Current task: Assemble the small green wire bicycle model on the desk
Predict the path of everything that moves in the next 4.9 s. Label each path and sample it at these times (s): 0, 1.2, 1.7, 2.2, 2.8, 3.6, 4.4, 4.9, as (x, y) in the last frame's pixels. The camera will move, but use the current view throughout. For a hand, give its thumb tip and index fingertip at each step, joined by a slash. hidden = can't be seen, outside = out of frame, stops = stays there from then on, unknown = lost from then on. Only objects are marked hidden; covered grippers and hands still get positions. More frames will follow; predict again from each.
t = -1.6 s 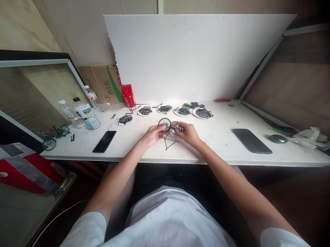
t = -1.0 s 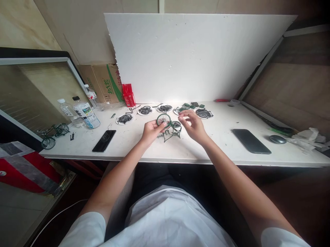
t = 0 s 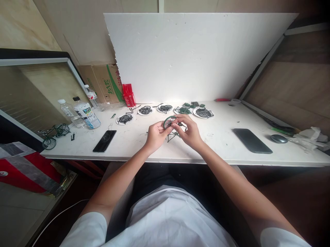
left hand: (174, 127)/(173, 122) (174, 127)/(169, 122) (171, 128)/(168, 122) (169, 129)/(166, 126) (168, 131)/(165, 129) stops
right hand: (173, 124)/(173, 124) (173, 125)/(171, 124) (172, 126)/(171, 124) (170, 128)/(170, 128) (169, 131)/(170, 131) (169, 131)/(171, 132) (169, 130)/(171, 132) (171, 129)/(172, 132)

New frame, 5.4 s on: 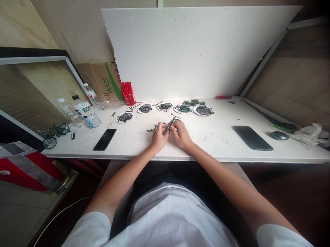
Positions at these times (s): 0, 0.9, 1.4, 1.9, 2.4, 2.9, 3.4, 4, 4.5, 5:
left hand: (170, 129)/(167, 128) (169, 129)/(171, 125) (168, 129)/(170, 127) (169, 129)/(170, 128) (169, 130)/(170, 128) (167, 129)/(167, 132) (168, 129)/(167, 132) (167, 129)/(168, 129) (170, 126)/(170, 118) (171, 125)/(170, 130)
right hand: (172, 127)/(172, 130) (169, 129)/(170, 130) (169, 129)/(169, 129) (169, 128)/(169, 129) (169, 129)/(169, 129) (170, 129)/(168, 128) (169, 129)/(169, 128) (170, 128)/(168, 127) (173, 124)/(171, 123) (175, 123)/(173, 122)

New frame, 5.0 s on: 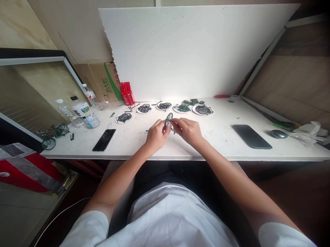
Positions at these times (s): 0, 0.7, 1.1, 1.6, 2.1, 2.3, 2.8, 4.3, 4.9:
left hand: (170, 125)/(169, 129) (172, 126)/(167, 132) (170, 125)/(170, 126) (170, 125)/(170, 128) (169, 125)/(171, 124) (168, 126)/(167, 118) (167, 126)/(167, 118) (167, 127)/(166, 118) (168, 126)/(167, 131)

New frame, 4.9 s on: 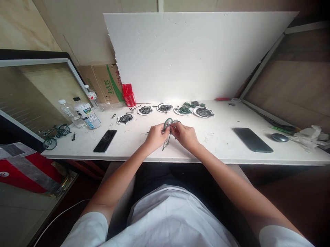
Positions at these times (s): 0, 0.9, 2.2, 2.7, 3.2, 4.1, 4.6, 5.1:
left hand: (169, 128)/(169, 133) (168, 128)/(169, 125) (169, 129)/(171, 125) (169, 129)/(168, 120) (168, 129)/(167, 119) (168, 128)/(170, 124) stops

